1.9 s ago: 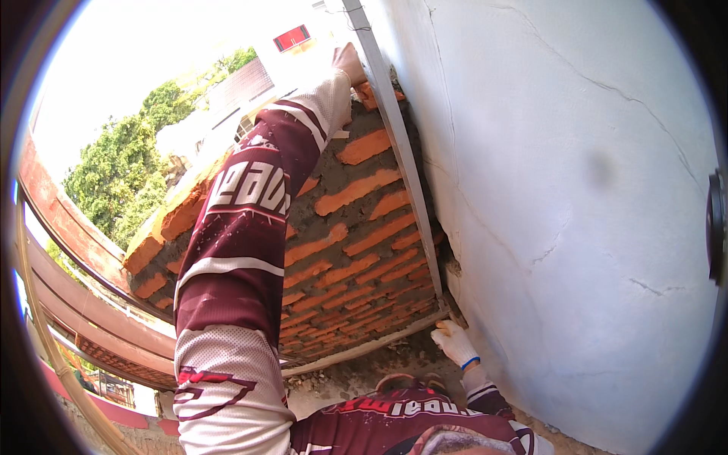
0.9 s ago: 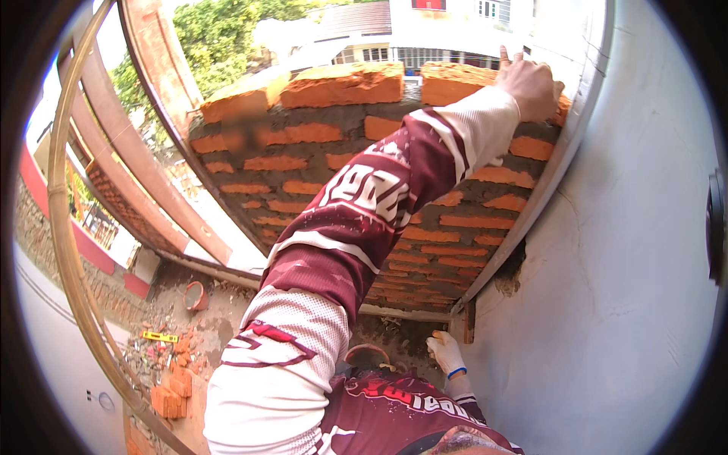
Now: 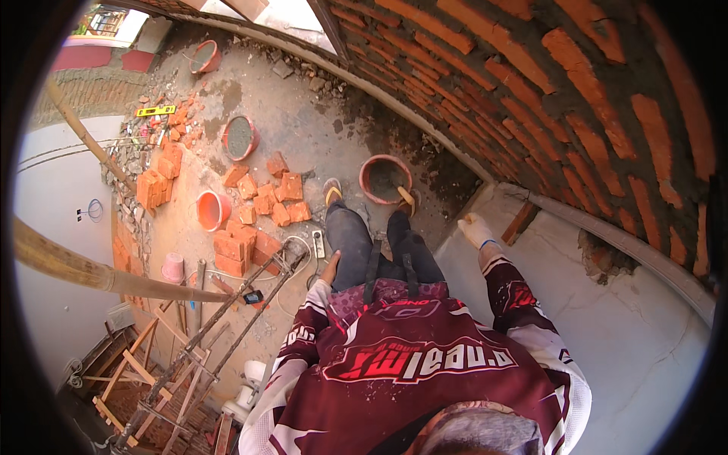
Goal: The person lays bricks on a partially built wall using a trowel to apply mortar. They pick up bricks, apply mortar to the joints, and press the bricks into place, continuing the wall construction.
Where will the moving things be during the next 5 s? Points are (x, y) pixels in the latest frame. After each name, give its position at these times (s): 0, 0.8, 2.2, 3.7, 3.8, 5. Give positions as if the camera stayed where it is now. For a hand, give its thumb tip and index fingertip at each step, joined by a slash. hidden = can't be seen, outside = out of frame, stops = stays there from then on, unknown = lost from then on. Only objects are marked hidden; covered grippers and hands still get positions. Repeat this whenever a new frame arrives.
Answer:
orange-pink mortar bucket: (386, 180) (386, 180) (287, 181) (332, 160) (329, 165) (326, 159)
wooden-handled steel trowel: (402, 190) (391, 186) (298, 167) (350, 195) stops
left hand: (335, 252)/(343, 260) (380, 200)/(375, 204) (271, 191)/(268, 175) (295, 143)/(296, 138) (291, 148)/(290, 146) (285, 144)/(287, 137)
right hand: (458, 223)/(465, 218) (396, 202)/(405, 199) (316, 177)/(317, 166) (366, 212)/(372, 210) (359, 219)/(366, 218) (363, 214)/(370, 208)

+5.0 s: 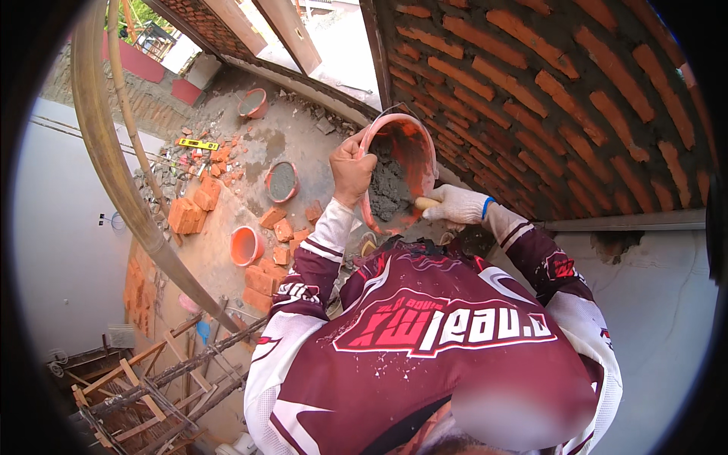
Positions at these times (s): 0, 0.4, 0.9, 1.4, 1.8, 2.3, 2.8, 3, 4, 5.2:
orange-pink mortar bucket: (397, 172) (377, 173) (383, 175) (387, 164) (394, 174) (385, 174) (383, 175) (394, 174) (387, 179) (391, 169)
wooden-handled steel trowel: (409, 204) (396, 190) (386, 210) (401, 191) (400, 209) (409, 146) (403, 188) (418, 146) (390, 206) (410, 178)
left hand: (368, 155)/(370, 150) (342, 164)/(341, 140) (353, 160)/(352, 157) (355, 156)/(354, 134) (363, 161)/(365, 138) (357, 161)/(358, 141) (351, 164)/(349, 141) (367, 161)/(368, 140) (356, 165)/(357, 147) (363, 158)/(365, 138)
right hand: (424, 215)/(427, 215) (414, 200)/(419, 190) (407, 226)/(409, 223) (417, 204)/(422, 193) (413, 217)/(416, 219) (430, 178)/(434, 170) (423, 193)/(426, 186) (436, 175)/(442, 170) (405, 215)/(411, 212) (426, 188)/(434, 184)

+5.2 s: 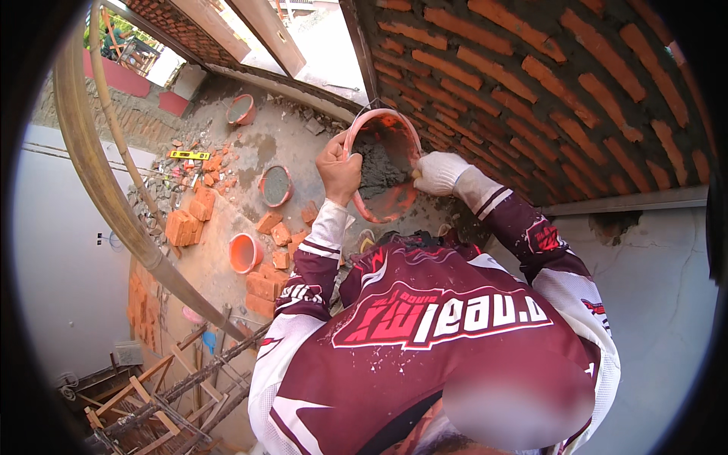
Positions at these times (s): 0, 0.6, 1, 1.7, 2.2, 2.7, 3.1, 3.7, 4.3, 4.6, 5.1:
orange-pink mortar bucket: (382, 166) (385, 168) (380, 168) (381, 172) (387, 167) (386, 169) (391, 169) (388, 164) (341, 211) (340, 220) (341, 206)
wooden-handled steel trowel: (403, 173) (406, 144) (398, 194) (393, 197) (415, 180) (409, 155) (402, 203) (423, 143) hidden hidden (371, 2)
left hand: (354, 157)/(354, 137) (354, 158)/(355, 137) (347, 157)/(344, 140) (351, 160)/(351, 142) (361, 157)/(359, 135) (356, 158)/(355, 139) (363, 155)/(362, 136) (346, 162)/(345, 151) (316, 218)/(312, 221) (317, 232)/(314, 230) (314, 211)/(311, 204)
right hand: (419, 182)/(427, 177) (433, 167)/(436, 162) (413, 203)/(418, 197) (411, 210)/(415, 204) (432, 190)/(439, 187) (444, 176)/(441, 167) (417, 209)/(425, 206) (466, 157)/(470, 154) unknown

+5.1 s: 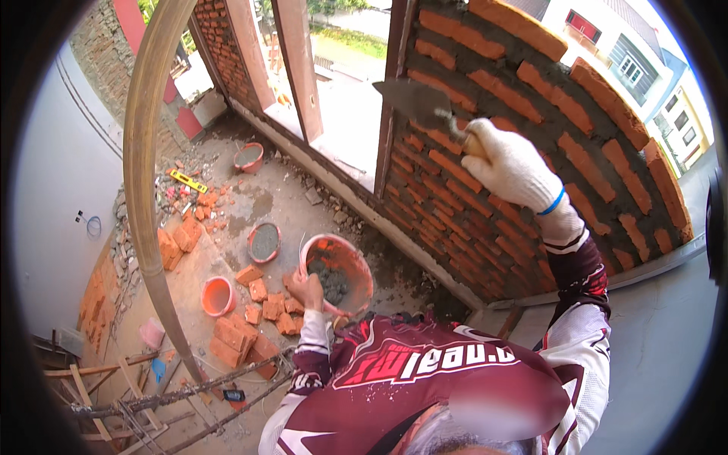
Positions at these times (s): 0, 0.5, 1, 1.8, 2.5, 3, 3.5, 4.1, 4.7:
orange-pink mortar bucket: (337, 276) (359, 232) (381, 246) (384, 246) (389, 241) (378, 246) (334, 282) (313, 292) (312, 292)
wooden-handled steel trowel: (428, 109) (373, 224) (383, 273) (378, 271) (402, 267) (418, 227) outside outside outside
left hand: (311, 275)/(309, 268) (329, 224)/(329, 208) (357, 229)/(358, 216) (357, 232)/(358, 214) (368, 229)/(369, 211) (341, 244)/(335, 249) (309, 287)/(303, 292) (289, 303)/(285, 311) (288, 304)/(284, 311)
right hand: (472, 158)/(475, 133) (394, 243)/(395, 240) (398, 282)/(399, 276) (394, 282)/(396, 281) (414, 274)/(418, 271) (449, 238)/(447, 238) outside outside outside

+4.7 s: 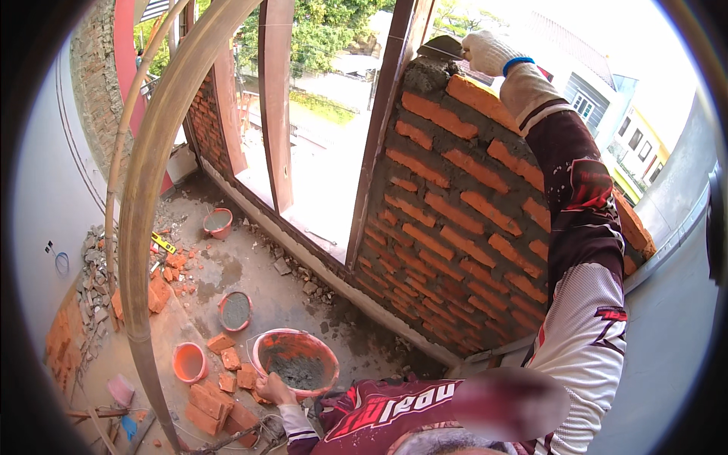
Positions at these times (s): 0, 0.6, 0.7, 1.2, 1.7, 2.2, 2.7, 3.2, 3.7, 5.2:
orange-pink mortar bucket: (295, 363) (292, 355) (291, 352) (295, 347) (332, 310) (352, 314) (367, 311) (367, 309) (345, 325) (273, 356)
wooden-handled steel trowel: (445, 49) (425, 106) (433, 103) (381, 208) (341, 317) (359, 327) (362, 338) (388, 314) (388, 300) (411, 97)
left hand: (272, 375)/(268, 382) (269, 366)/(264, 372) (271, 363)/(266, 369) (272, 349)/(263, 340) (308, 308)/(302, 292) (323, 308)/(319, 294) (341, 303)/(339, 292) (344, 303)/(341, 289) (314, 325)/(310, 313) (251, 363)/(247, 364)
right hand: (477, 54)/(474, 51) (415, 147)/(428, 140) (419, 143)/(433, 139) (388, 257)/(395, 240) (360, 331)/(362, 325) (383, 342)/(382, 337) (385, 345)/(386, 345) (406, 333)/(409, 328) (415, 317)/(420, 309) (404, 128)/(416, 134)

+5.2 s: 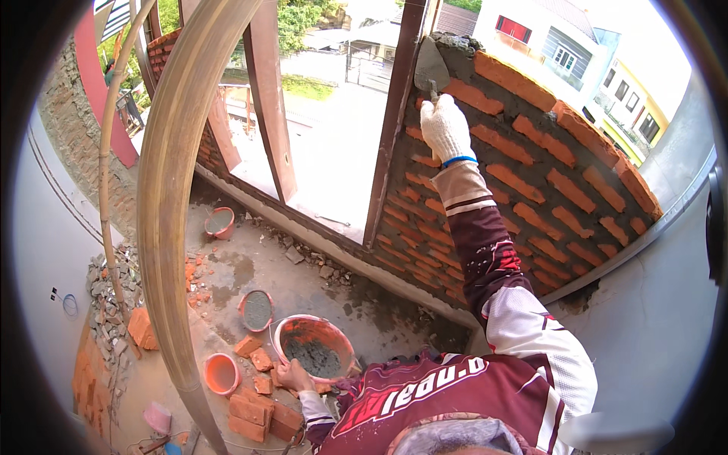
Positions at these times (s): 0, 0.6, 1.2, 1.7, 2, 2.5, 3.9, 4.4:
orange-pink mortar bucket: (314, 349) (306, 350) (293, 348) (295, 352) (295, 353) (297, 344) (354, 317) (315, 364)
wooden-handled steel trowel: (431, 71) (422, 98) (419, 120) (440, 50) (452, 71) (395, 181) (414, 284) (434, 128)
left hand: (293, 361)/(290, 363) (286, 361)/(278, 355) (278, 358)/(273, 359) (278, 363)/(273, 363) (278, 363)/(273, 363) (280, 356)/(276, 359) (326, 331)/(322, 344) (297, 380)/(296, 390)
right hand: (428, 103)/(439, 107) (408, 133)/(422, 134) (404, 152)/(418, 152) (433, 90)/(444, 86) (439, 106)/(452, 103) (387, 212)/(399, 210) (454, 274)/(445, 267) (458, 150)/(459, 153)

